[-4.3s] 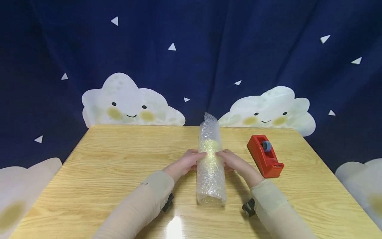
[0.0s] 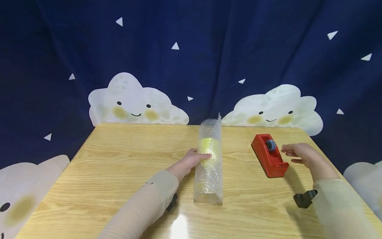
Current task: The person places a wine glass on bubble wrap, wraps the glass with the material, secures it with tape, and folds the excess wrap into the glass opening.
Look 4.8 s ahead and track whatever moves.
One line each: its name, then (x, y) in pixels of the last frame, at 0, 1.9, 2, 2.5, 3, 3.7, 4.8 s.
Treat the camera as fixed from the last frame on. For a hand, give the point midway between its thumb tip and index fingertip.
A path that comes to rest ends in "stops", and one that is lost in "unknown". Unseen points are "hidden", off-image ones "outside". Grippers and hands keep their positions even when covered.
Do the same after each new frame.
strip of clear tape: hidden (284, 173) (283, 173) (283, 171) (284, 171) (286, 178) (215, 143)

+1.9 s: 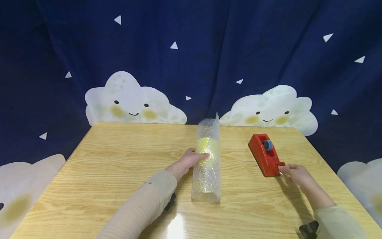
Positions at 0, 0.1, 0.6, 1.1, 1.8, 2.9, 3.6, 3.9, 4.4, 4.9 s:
strip of clear tape: (280, 172) (280, 172) (279, 170) (280, 170) (282, 177) (213, 142) (209, 144) (208, 145) (211, 145) hidden
right hand: (280, 170) (281, 170) (282, 170) (283, 170) (285, 178) (215, 142) (210, 143) (210, 145) (213, 145) (216, 147)

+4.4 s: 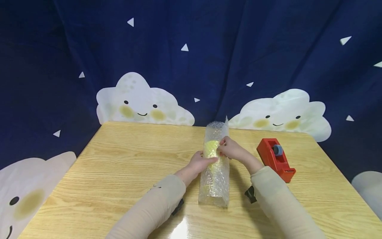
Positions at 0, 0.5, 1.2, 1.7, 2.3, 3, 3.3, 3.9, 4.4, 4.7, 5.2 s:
yellow wine glass in bubble wrap: (215, 165) (216, 165) (216, 165) (216, 165) (216, 165) (216, 161) (217, 156) (221, 148) stops
left hand: (212, 155) (212, 155) (213, 154) (213, 154) (213, 155) (211, 149) (210, 145) (214, 140) (213, 142) (212, 140) (212, 135)
right hand: (221, 148) (224, 150) (225, 151) (225, 151) (228, 156) (224, 153) (226, 148) (228, 142) (228, 144) stops

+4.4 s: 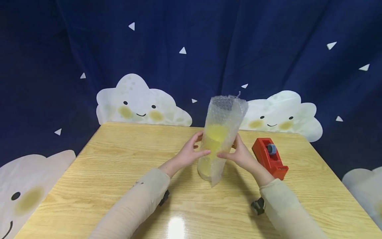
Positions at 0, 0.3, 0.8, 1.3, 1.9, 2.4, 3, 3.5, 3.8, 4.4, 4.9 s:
yellow wine glass in bubble wrap: (217, 144) (217, 145) (217, 145) (215, 147) (214, 148) (214, 152) (214, 153) stops
left hand: (210, 140) (209, 138) (209, 133) (210, 134) (210, 133) (210, 130) (214, 132) (212, 134) (211, 134) (213, 137) (212, 138)
right hand: (224, 142) (224, 143) (223, 144) (225, 139) (224, 134) (223, 136) (223, 136) (224, 130) (223, 135) stops

